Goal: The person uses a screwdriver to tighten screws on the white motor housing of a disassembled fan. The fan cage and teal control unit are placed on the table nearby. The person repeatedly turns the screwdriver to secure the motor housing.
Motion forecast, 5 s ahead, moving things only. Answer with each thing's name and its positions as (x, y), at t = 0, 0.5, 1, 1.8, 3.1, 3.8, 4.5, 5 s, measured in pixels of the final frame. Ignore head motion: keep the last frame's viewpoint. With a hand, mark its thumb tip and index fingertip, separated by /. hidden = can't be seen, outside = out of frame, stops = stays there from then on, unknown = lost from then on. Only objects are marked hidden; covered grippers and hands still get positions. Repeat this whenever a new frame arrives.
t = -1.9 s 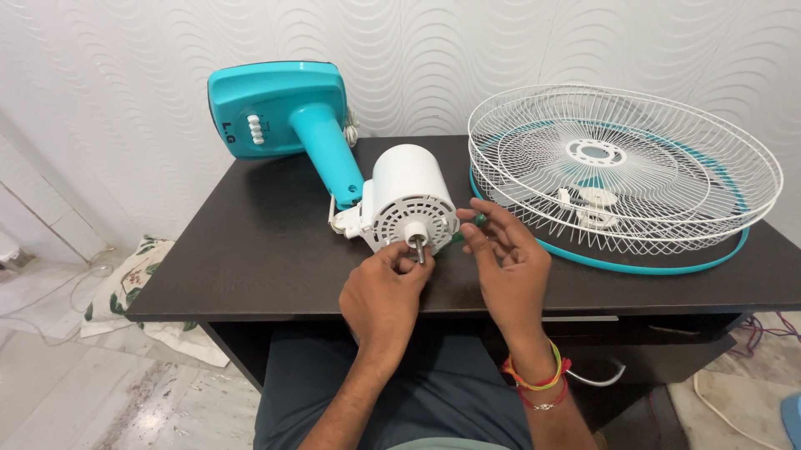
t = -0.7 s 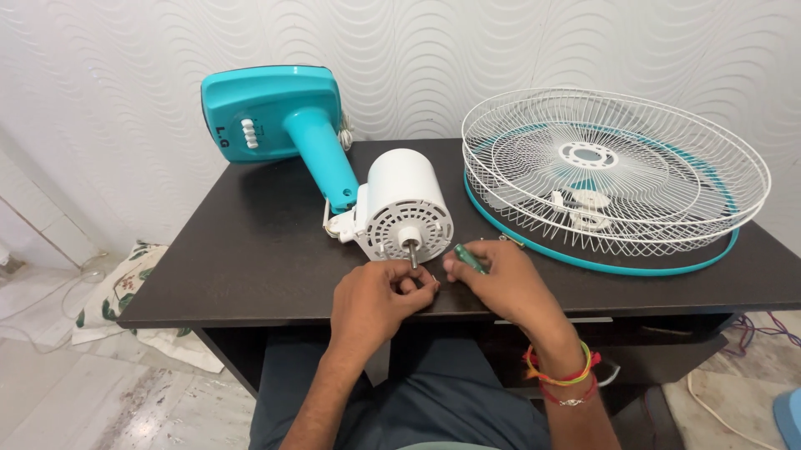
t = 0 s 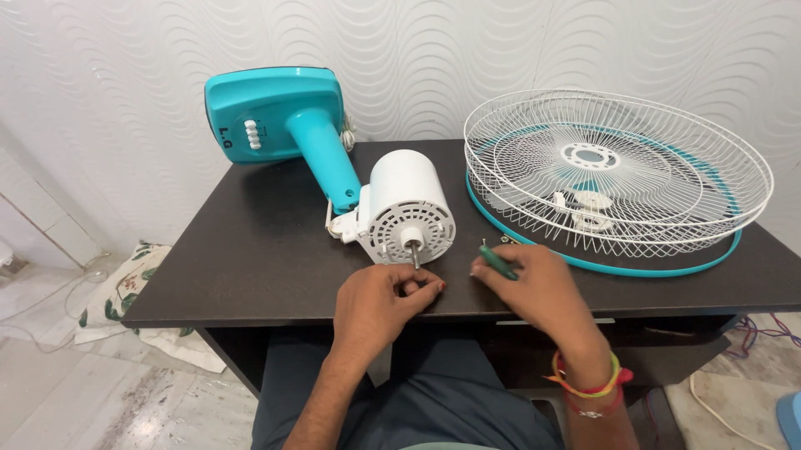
green-handled screwdriver: (497, 261) (540, 255) (518, 250) (567, 227) (451, 128) (441, 143) (479, 249) (506, 211)
small metal screw: (472, 274) (513, 260) (496, 248) (498, 249) hidden hidden hidden hidden
left hand: (437, 289)/(432, 285) (438, 288)/(431, 286) (437, 288)/(429, 286) (395, 275)/(396, 274) (387, 174)/(418, 172) (419, 213)/(426, 186) stops
right hand: (475, 270)/(481, 263) (521, 259)/(529, 260) (501, 251)/(512, 256) (558, 232)/(539, 238) (462, 112)/(465, 79) (443, 130)/(443, 102) (465, 242)/(476, 233) (492, 209)/(491, 196)

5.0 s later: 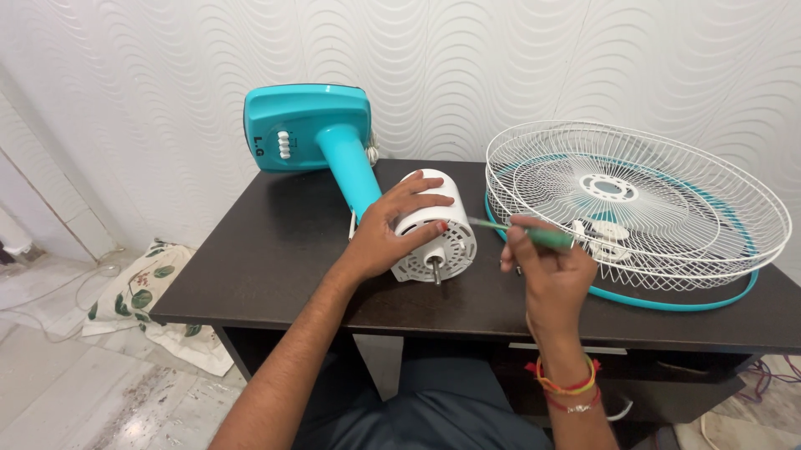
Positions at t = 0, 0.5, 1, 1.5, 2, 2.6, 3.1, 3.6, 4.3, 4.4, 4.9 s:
green-handled screwdriver: (526, 233) (505, 184) (491, 176) (482, 172) (483, 173) (485, 186) (492, 213) (490, 232) (480, 241) (480, 240) (482, 219)
left hand: (445, 232)/(449, 207) (444, 231)/(448, 208) (443, 231)/(447, 206) (443, 231)/(447, 206) (443, 231)/(447, 208) (442, 230)/(448, 206) (442, 231)/(448, 208) (439, 227)/(447, 207) (401, 192)/(437, 195) (390, 184)/(427, 189) (391, 271)/(384, 244)
right hand: (513, 230)/(512, 217) (503, 187)/(540, 144) (485, 184)/(521, 135) (473, 184)/(505, 124) (472, 190)/(506, 125) (470, 207)/(509, 148) (473, 224)/(518, 197) (500, 245)/(521, 236) (501, 264)/(515, 266) (499, 265)/(515, 267) (509, 230)/(527, 217)

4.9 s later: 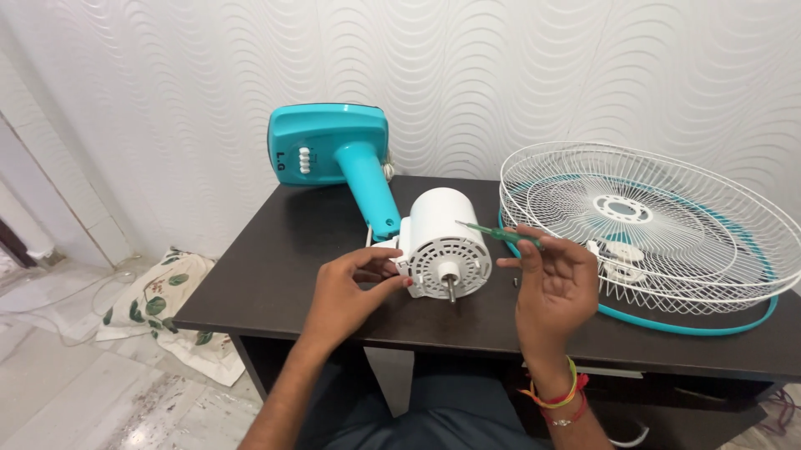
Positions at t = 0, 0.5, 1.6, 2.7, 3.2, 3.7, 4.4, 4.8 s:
green-handled screwdriver: (498, 234) (475, 232) (477, 231) (524, 241) (528, 241) (513, 274) (496, 299) (502, 292)
left hand: (406, 281)/(400, 255) (412, 273)/(403, 265) (420, 282)/(406, 299) (461, 258)/(440, 235) (466, 268)/(447, 233) (481, 264)/(484, 232) stops
right hand: (524, 245)/(543, 233) (495, 249)/(501, 226) (504, 243)/(507, 229) (570, 238)/(558, 225) (542, 248)/(551, 230) (506, 286)/(537, 271) (472, 283)/(491, 269) (478, 277)/(496, 262)

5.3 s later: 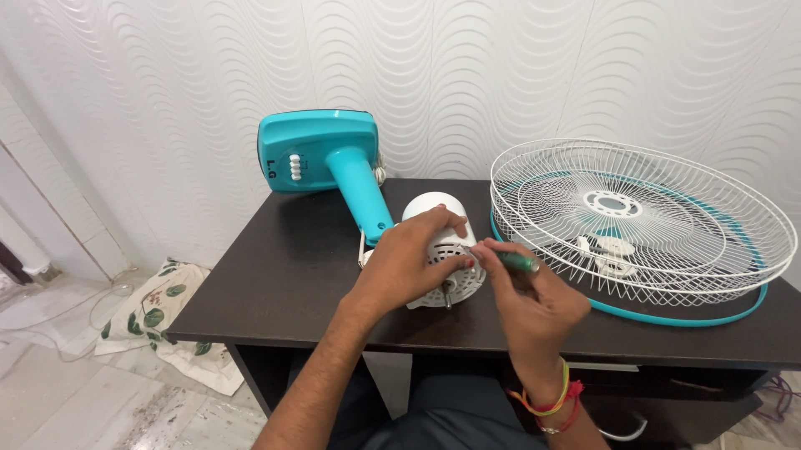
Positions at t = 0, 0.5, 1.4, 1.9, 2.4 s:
green-handled screwdriver: (509, 259) (468, 307) (537, 251) (495, 273) (509, 268)
left hand: (471, 263)/(460, 234) (459, 256)/(455, 235) (455, 248)/(441, 225) (396, 238)/(398, 230) (417, 244)/(399, 219)
right hand: (482, 253)/(494, 235) (449, 295)/(466, 292) (526, 250)/(510, 259) (465, 258)/(482, 266) (499, 238)/(484, 240)

